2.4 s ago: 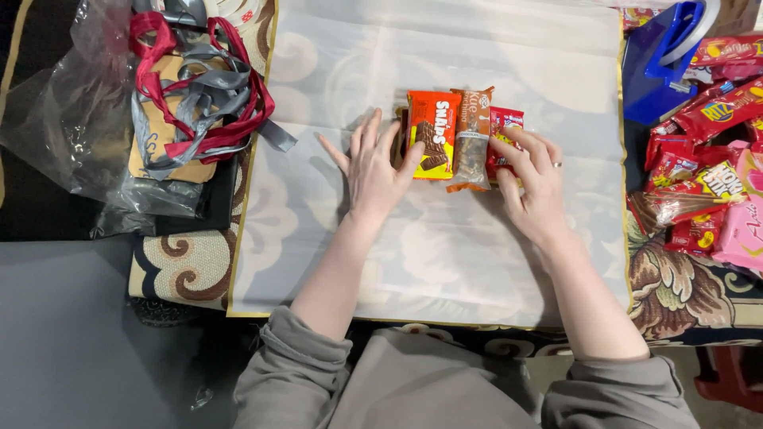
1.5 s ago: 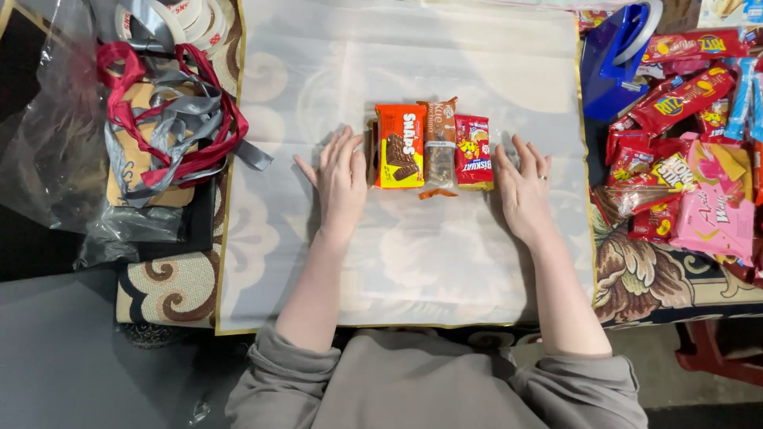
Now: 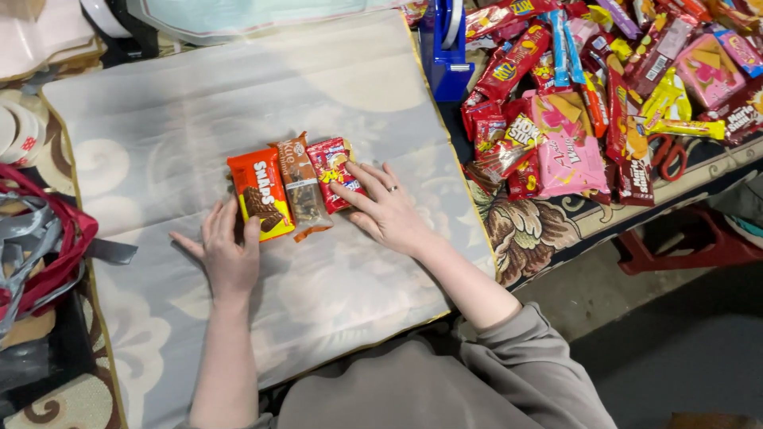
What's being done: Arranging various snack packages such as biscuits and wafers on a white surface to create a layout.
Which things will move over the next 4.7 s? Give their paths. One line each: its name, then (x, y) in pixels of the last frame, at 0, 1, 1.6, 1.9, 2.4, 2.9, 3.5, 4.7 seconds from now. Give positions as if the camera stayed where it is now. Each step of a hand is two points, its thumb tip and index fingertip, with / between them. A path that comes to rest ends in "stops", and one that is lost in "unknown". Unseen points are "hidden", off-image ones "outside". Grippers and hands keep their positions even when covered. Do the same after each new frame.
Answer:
strip of clear tape: hidden hidden (466, 53) (470, 90) (476, 150) (479, 151) (396, 109) (295, 195)
left hand: (256, 219)/(234, 196) (256, 219)/(241, 198) (254, 219)/(235, 196) (250, 218)/(225, 192) (448, 97)/(449, 98) (463, 70)/(455, 95) (308, 50)/(304, 45) (198, 222)/(196, 222)
right hand: (349, 214)/(333, 186) (470, 59)/(463, 64) (466, 40)/(474, 58) (480, 111)/(486, 125) (499, 214)/(498, 221) (492, 229)/(494, 231) (488, 173)/(488, 174) (382, 171)/(383, 172)

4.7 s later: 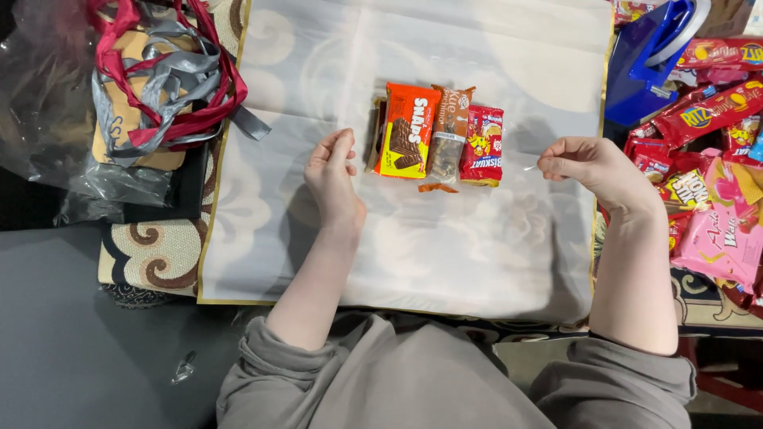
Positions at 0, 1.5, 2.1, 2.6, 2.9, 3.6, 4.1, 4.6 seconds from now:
left hand: (349, 135)/(346, 134) (354, 140)/(356, 139) (371, 144)/(367, 144) (370, 145)/(368, 143) (393, 138)/(375, 125) (400, 150)/(377, 133) (448, 129)/(436, 92) (449, 131)/(438, 91)
right hand: (542, 165)/(540, 167) (524, 160)/(530, 161) (501, 165)/(506, 160) (499, 166)/(499, 160) (516, 168)/(503, 153) (499, 192)/(493, 159) (447, 145)/(460, 95) (613, 97)/(630, 77)

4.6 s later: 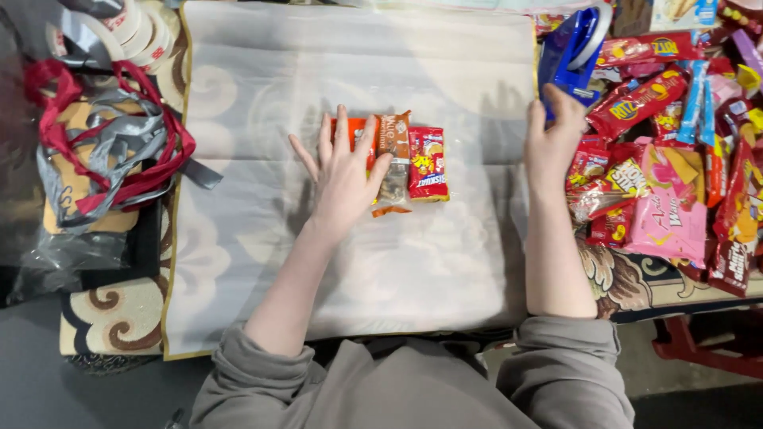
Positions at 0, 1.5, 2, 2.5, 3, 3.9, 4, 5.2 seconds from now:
strip of clear tape: hidden (576, 165) (576, 167) (568, 138) (386, 114) (385, 137) stops
left hand: (387, 156)/(371, 120) (586, 108)/(580, 111) (576, 107)/(575, 116) (560, 52)/(554, 59) (292, 95)/(286, 100) (311, 138)/(309, 140) (311, 139)/(309, 141) (323, 146)/(314, 144)
right hand: (536, 103)/(547, 84) (572, 229)/(567, 240) (570, 232)/(566, 244) (587, 220)/(584, 229) (478, 122)/(475, 124) (450, 135)/(458, 135) (449, 136)/(456, 136) (434, 149)/(444, 148)

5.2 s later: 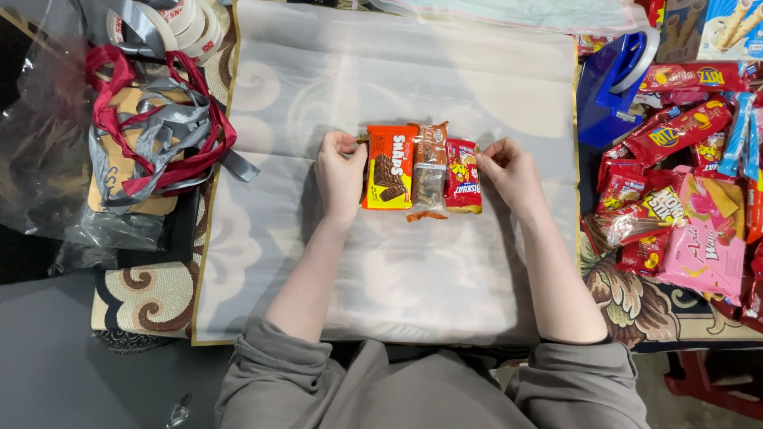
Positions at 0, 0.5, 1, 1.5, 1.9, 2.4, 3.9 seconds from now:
left hand: (362, 147)/(352, 145) (432, 158)/(442, 135) (434, 162)/(439, 136) (432, 160)/(434, 141) (426, 158)/(429, 121) (393, 156)/(389, 119) (400, 173)/(388, 133)
right hand: (470, 159)/(479, 159) (456, 173)/(448, 155) (453, 147)/(452, 139) (457, 148)/(458, 147) (430, 180)/(440, 134) (441, 172)/(439, 132) (451, 100)/(448, 116)

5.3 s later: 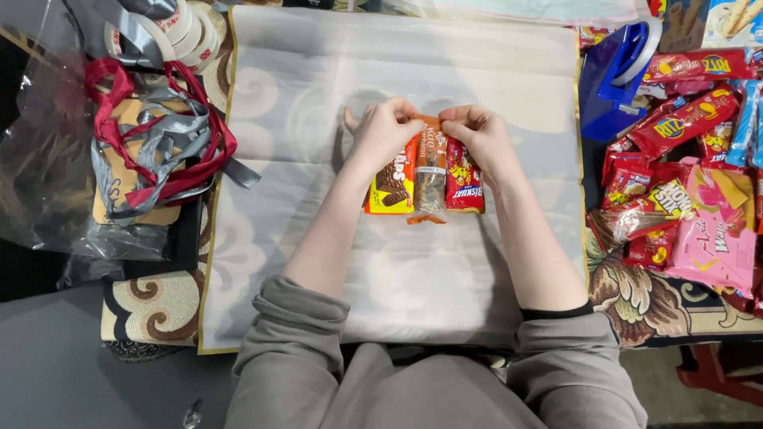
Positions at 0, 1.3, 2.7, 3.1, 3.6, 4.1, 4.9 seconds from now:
pink wafer pack: (714, 228) (714, 228) (714, 228) (714, 228) (678, 188) (678, 197) (678, 197)
Choki Stix packet: (644, 213) (644, 213) (667, 202) (631, 161) (619, 161) stops
left hand: (421, 122)/(418, 120) (380, 199)/(369, 152) (380, 207)/(371, 160) stops
right hand: (435, 130)/(437, 118) (481, 226)/(483, 204) (594, 215)/(646, 201) (621, 200)/(642, 173) (666, 219)/(703, 220) (697, 265)/outside (693, 248)/(722, 248)

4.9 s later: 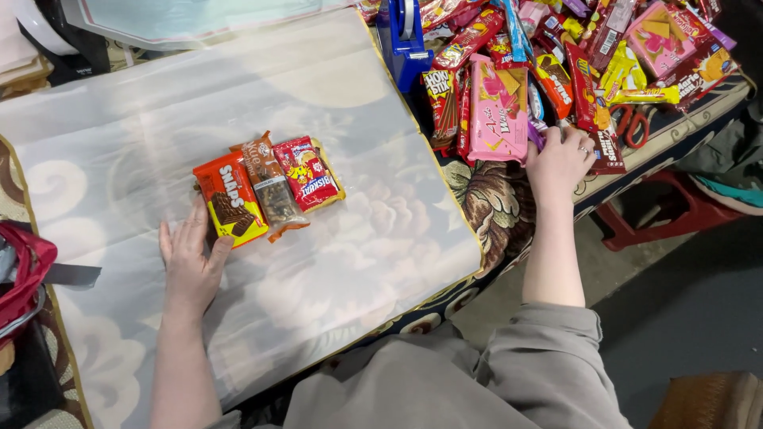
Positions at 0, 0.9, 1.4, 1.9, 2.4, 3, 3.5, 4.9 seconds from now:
purple wafer pack: hidden hidden (522, 131) (547, 116) (328, 230) (298, 237) (259, 237) (265, 233)
pink wafer pack: (498, 110) (493, 104) (479, 105) (449, 113) stops
small brown biscuit packet: (560, 137) hidden hidden (516, 170) stops
left hand: (233, 236)/(204, 195) (233, 237)/(205, 195) (228, 235)/(205, 199) (221, 235)/(194, 198) (255, 242)/(259, 238) (261, 233)/(258, 232) (255, 246)/(242, 245) (237, 254)/(209, 254)
right hand: (532, 144)/(549, 134) (522, 133)/(547, 117) (508, 139)/(527, 128) (535, 138)/(557, 113) (360, 240)/(334, 220) (323, 232)/(303, 239) (269, 233)/(256, 219) (302, 219)/(304, 206)

